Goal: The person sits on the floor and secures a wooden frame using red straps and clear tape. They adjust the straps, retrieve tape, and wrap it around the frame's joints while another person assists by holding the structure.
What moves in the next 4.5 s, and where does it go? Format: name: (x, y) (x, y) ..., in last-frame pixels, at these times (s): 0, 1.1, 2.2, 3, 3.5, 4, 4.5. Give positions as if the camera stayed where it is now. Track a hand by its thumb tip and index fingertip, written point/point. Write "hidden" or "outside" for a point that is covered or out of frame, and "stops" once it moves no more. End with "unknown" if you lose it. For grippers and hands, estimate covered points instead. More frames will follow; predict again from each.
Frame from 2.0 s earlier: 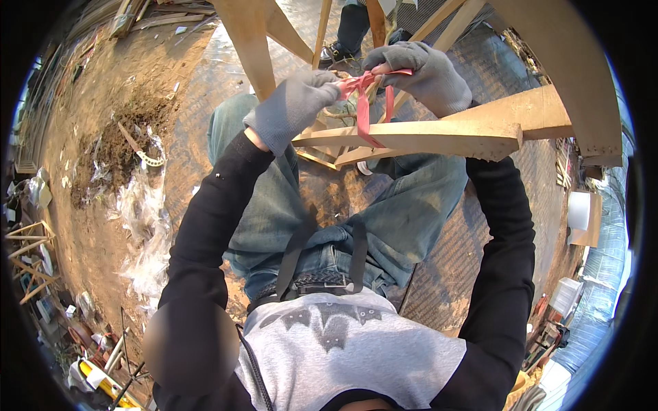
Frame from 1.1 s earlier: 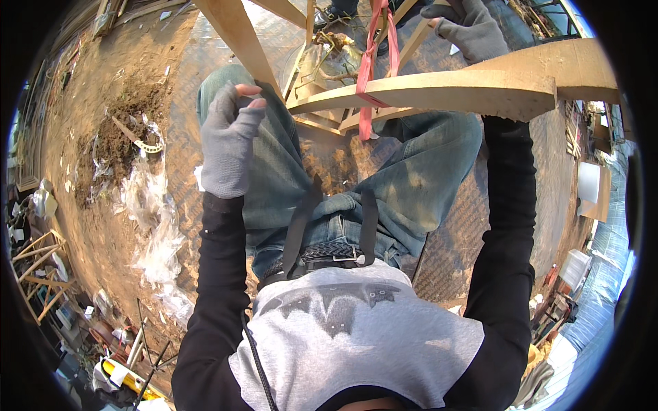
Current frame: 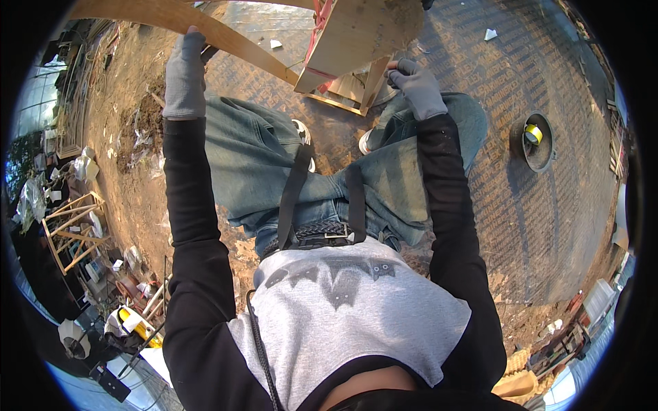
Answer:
tall twisted wooden frame: (319, 41) (303, 40) stops
left hand: (192, 33)/(201, 29) (220, 41)/(211, 24) (210, 82)/(225, 73) (216, 80)/(230, 73) (287, 79)/(286, 76) (294, 76)/(290, 74) (291, 74)/(284, 74)
right hand: (391, 74)/(388, 70) (380, 32)/(374, 27) (360, 53)/(352, 45) (369, 47)/(364, 44) (368, 52)/(364, 46) (363, 48)/(358, 44) (357, 55)/(354, 45)

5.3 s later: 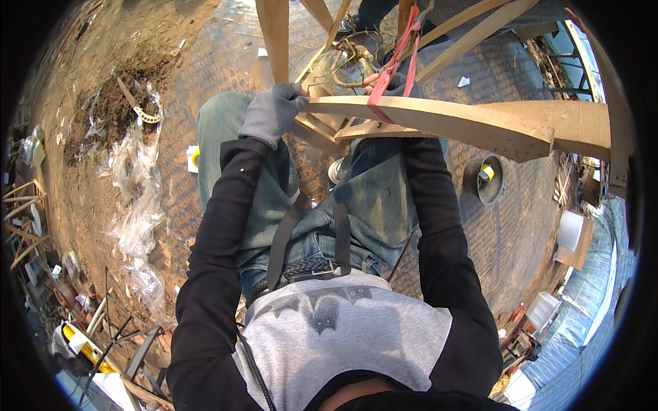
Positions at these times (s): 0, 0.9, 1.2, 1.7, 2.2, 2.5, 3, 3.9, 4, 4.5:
left hand: (305, 99)/(300, 96) (265, 70)/(266, 64) (249, 33)/(255, 23) (280, 43)/(287, 41) (284, 48)/(292, 51) (281, 49)/(292, 52) (276, 55)/(285, 54) (280, 51)/(285, 54) (279, 50)/(286, 53) (279, 54)/(290, 59)
right hand: (374, 95)/(370, 83) (385, 95)/(378, 84) (428, 102)/(419, 104) (489, 154)/(484, 152) (475, 129)/(470, 127) (468, 127)/(465, 125) (477, 131)/(469, 130) (470, 130)/(467, 128) (472, 130)/(468, 128) (446, 146)/(446, 137)

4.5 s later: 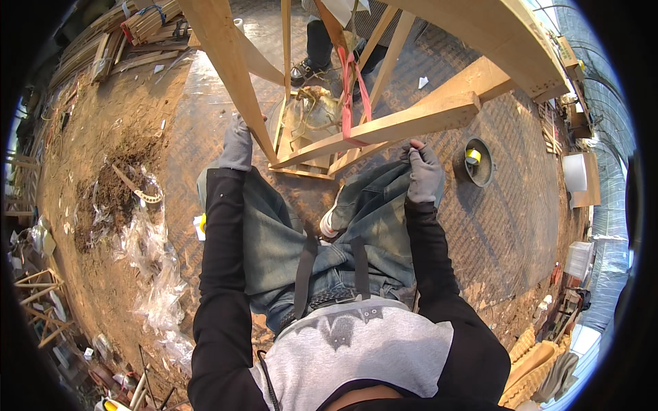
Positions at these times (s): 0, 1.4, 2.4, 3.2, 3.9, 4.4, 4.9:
left hand: (250, 118)/(261, 119) (292, 129)/(291, 115) (216, 124)/(221, 128) (217, 126)/(221, 131) (199, 244)/(212, 241) (227, 248)/(237, 247) (259, 229)/(224, 187)
right hand: (414, 149)/(412, 140) (405, 138)/(407, 125) (407, 112)/(406, 103) (413, 99)/(413, 94) (420, 119)/(420, 110) (445, 119)/(443, 120) (335, 185)/(326, 155)

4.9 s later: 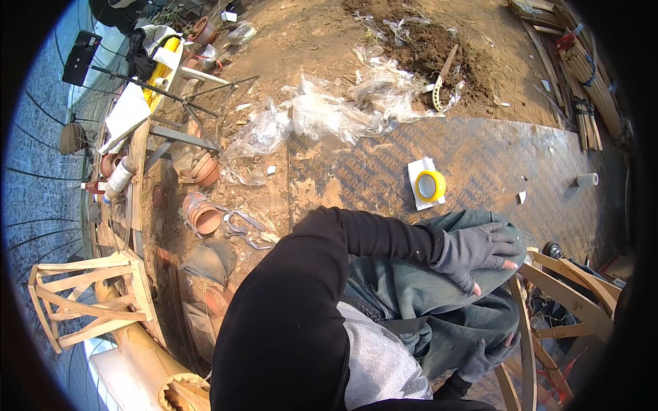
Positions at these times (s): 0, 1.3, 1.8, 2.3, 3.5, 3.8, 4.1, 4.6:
black and light gray jacket: (146, 46) (146, 46) (146, 46) (146, 46) (141, 51) (126, 49) (135, 57) (143, 64)
left hand: (473, 294)/(515, 264) (376, 218)/(329, 241) (181, 139)/(214, 170) (189, 123)/(198, 129) (138, 41)/(140, 37) (115, 43)/(117, 45) (123, 52)/(129, 51) (137, 84)/(138, 83)
right hand: (486, 340)/(511, 334) (484, 286)/(483, 285) (522, 122)/(527, 130) outside outside (174, 3)/(175, 6) (157, 15)/(157, 18) outside/(180, 1)

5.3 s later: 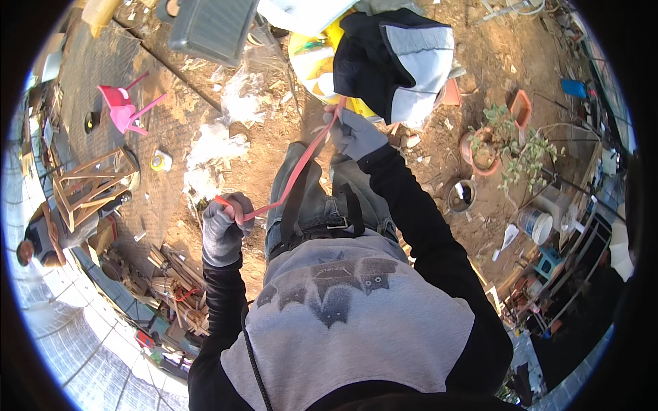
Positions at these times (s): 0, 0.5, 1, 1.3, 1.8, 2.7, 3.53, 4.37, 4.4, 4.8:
red strap: (295, 173) (237, 208) (169, 228) (126, 234) (92, 214) (63, 174) (84, 132) (90, 159) (90, 159) (88, 152)
left hand: (226, 212)/(241, 223) (203, 274)/(206, 275) (194, 285)/(194, 284) (130, 264)/(130, 257) (84, 240)/(84, 237) (67, 194)/(68, 193) (105, 176)/(110, 176) (104, 181)/(108, 188) (103, 184)/(108, 189) (99, 192)/(101, 196)
right hand: (353, 116)/(340, 117) (271, 126)/(265, 129) (137, 181)/(140, 183) (128, 239)/(133, 239) (100, 173)/(103, 171) (60, 166)/(61, 167) (85, 143)/(87, 141) (89, 157)/(91, 155) (89, 157)/(91, 155) (86, 149)/(87, 148)

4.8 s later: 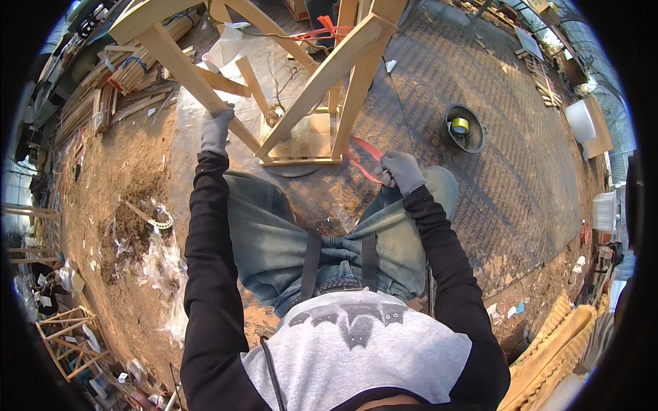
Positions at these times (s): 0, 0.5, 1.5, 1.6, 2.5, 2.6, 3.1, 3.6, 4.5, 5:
tall twisted wooden frame: (288, 77) (290, 76) (249, 73) stops
red strap: (365, 159) (362, 132) (311, 70) (309, 69) (299, 64) (304, 61) (297, 63) (295, 60) (298, 60) (309, 69)
left hand: (231, 110)/(227, 102) (271, 126)/(264, 117) (263, 97)/(267, 93) (264, 93)/(268, 91) (281, 67)/(293, 64) (280, 67)/(292, 63) (280, 73)/(286, 67) (273, 69)/(267, 60) (265, 68)/(268, 62) (264, 97)/(267, 94)
right hand: (384, 160)/(381, 166) (350, 95)/(345, 98) (314, 68)/(309, 69) (314, 68)/(308, 68) (309, 67)/(302, 69) (307, 66)/(301, 69) (305, 70)/(303, 73) (312, 61)/(311, 64) (310, 63)/(306, 66) (308, 57)/(303, 59)

